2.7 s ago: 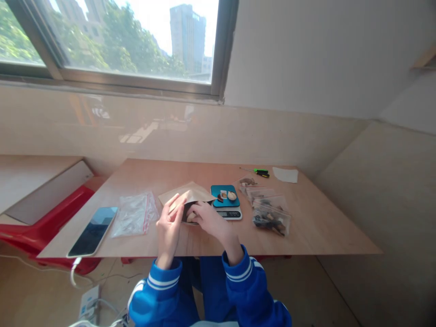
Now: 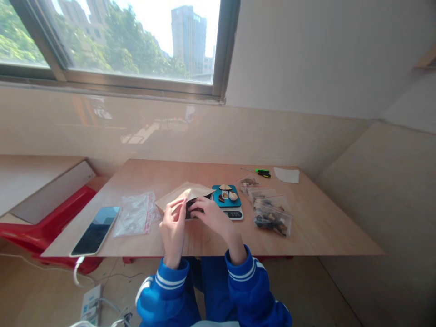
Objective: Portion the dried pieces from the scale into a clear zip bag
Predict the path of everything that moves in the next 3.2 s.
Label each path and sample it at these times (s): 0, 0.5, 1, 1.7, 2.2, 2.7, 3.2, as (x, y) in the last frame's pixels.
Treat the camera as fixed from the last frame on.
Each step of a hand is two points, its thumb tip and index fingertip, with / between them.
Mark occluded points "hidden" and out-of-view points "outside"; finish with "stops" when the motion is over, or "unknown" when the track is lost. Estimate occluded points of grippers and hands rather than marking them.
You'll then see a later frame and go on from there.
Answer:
dark dried slice: (191, 208) (212, 193) (220, 197) (221, 197) (221, 198) (221, 198) hidden
left hand: (186, 204)/(183, 200) (181, 196)/(178, 193) (179, 196)/(177, 194) (182, 198)/(180, 195) (189, 210)/(188, 206) (187, 207)/(184, 205) (183, 202)/(180, 200)
right hand: (192, 211)/(184, 213) (217, 204)/(214, 199) (219, 193)/(215, 192) (213, 196)/(201, 200) unknown

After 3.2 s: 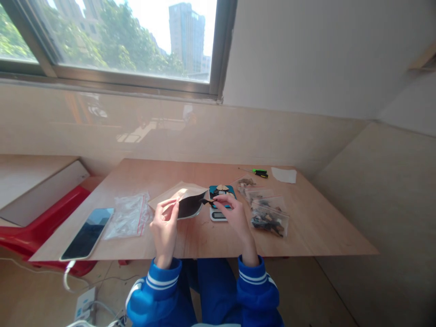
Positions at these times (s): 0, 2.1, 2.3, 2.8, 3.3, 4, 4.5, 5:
brown paper pouch with red label: (180, 197) hidden (180, 180) (179, 186) (178, 180) stops
clear zip bag: hidden hidden hidden hidden hidden (141, 207) (189, 204) (194, 207)
dark dried strip: (207, 202) (216, 197) (216, 197) (216, 197) (216, 197) (216, 197) hidden hidden
right hand: (215, 202)/(213, 200) (194, 222)/(188, 215) (201, 212)/(193, 205) (192, 215)/(182, 202) (189, 233)/(178, 234) (182, 240)/(172, 240) (201, 215)/(197, 211) (206, 215)/(207, 217)

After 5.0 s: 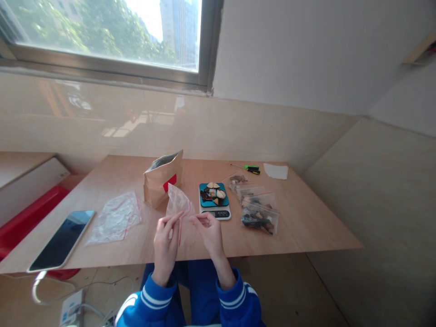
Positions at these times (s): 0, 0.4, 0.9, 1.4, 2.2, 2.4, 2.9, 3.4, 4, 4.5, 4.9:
clear zip bag: (181, 208) (188, 208) (197, 207) (167, 212) (182, 213) (187, 210) (186, 218) stops
handful of pale and dark dried slices: (219, 194) (219, 194) (219, 194) (219, 194) (218, 190) (204, 192) (185, 212) (182, 217) stops
bunch of tan and dark dried pieces: hidden hidden hidden hidden (207, 193) (207, 193) (207, 193) (208, 191) (211, 193) (218, 188) (210, 189)
left hand: (175, 222)/(179, 213) (176, 221)/(177, 216) (197, 225)/(194, 216) (157, 217)/(158, 208) (173, 206)/(174, 206) (176, 203)/(178, 204) (171, 205)/(177, 201) (168, 206)/(174, 202) (168, 206)/(174, 202) (169, 206)/(174, 204) (171, 204)/(176, 201)
right hand: (193, 216)/(196, 217) (205, 208)/(208, 210) (194, 216)/(200, 217) (208, 205)/(208, 201) (213, 196)/(219, 185) (202, 199)/(202, 187) (183, 222)/(182, 199) (200, 200)/(205, 182) (214, 192)/(207, 188) (222, 189)/(218, 183) (213, 190)/(208, 182)

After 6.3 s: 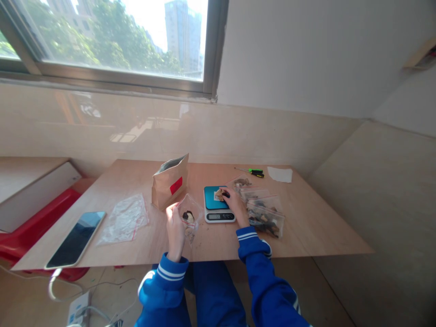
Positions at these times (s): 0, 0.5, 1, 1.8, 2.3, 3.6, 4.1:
clear zip bag: (190, 217) (192, 218) (189, 226) (200, 218) (199, 220) (203, 219) (203, 218)
handful of pale and dark dried slices: (189, 217) (192, 217) (188, 228) (195, 228) (196, 227) (205, 224) (205, 223)
bunch of tan and dark dried pieces: (221, 194) (217, 186) (189, 216) (212, 222) (215, 226) (221, 223) (220, 221)
left hand: (174, 206)/(179, 203) (177, 205)/(183, 203) (179, 206)/(182, 203) (174, 208)/(190, 206) (174, 208)/(178, 209) (185, 208)/(186, 208) (185, 208)/(185, 207)
right hand: (223, 195)/(219, 189) (218, 188)/(217, 180) (191, 211)/(181, 201) (218, 195)/(219, 197) (222, 205)/(217, 205) (223, 205)/(220, 205) (224, 205)/(224, 206)

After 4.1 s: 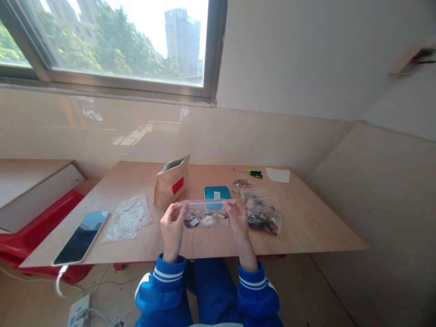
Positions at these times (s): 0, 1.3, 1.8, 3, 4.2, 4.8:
clear zip bag: (204, 215) (203, 216) (206, 217) (206, 218) (204, 220) (246, 229)
handful of pale and dark dried slices: (206, 220) (205, 221) (208, 221) (206, 223) (205, 223) (250, 236)
bunch of tan and dark dried pieces: (220, 218) (216, 218) (219, 217) hidden hidden (263, 239)
left hand: (187, 205)/(187, 205) (189, 206)/(188, 206) (193, 209)/(192, 209) (198, 210)/(198, 209) (204, 211)/(203, 211) (199, 213)/(210, 217)
right hand: (224, 202)/(224, 204) (218, 207)/(217, 205) (223, 205)/(222, 207) (214, 208)/(213, 203) (205, 210)/(207, 210) (259, 214)/(255, 213)

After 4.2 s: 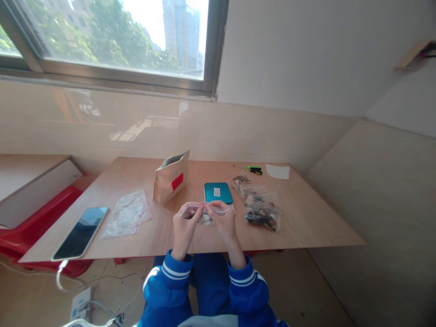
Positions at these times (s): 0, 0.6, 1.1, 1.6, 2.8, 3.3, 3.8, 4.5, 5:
brown paper pouch with red label: (171, 180) (171, 180) (171, 180) (178, 178) (183, 195) (182, 190) (186, 190) (182, 189) (181, 195)
clear zip bag: (204, 216) (246, 225) (269, 227) (263, 208) stops
handful of pale and dark dried slices: (206, 219) (250, 232) (258, 223) (266, 213) stops
few brown dried pieces: hidden hidden hidden hidden hidden (197, 195) (219, 189) (218, 190) (217, 191)
left hand: (204, 207)/(203, 207) (200, 209)/(210, 213) (160, 189)/(166, 184) (176, 170)/(176, 165) (193, 206)/(196, 195) (182, 192)/(186, 186) (178, 191)/(181, 185) (180, 193)/(183, 186) (188, 209)/(190, 200)
right hand: (205, 206)/(207, 207) (259, 210)/(255, 209) (259, 220)/(272, 216) (233, 195)/(232, 185) unknown

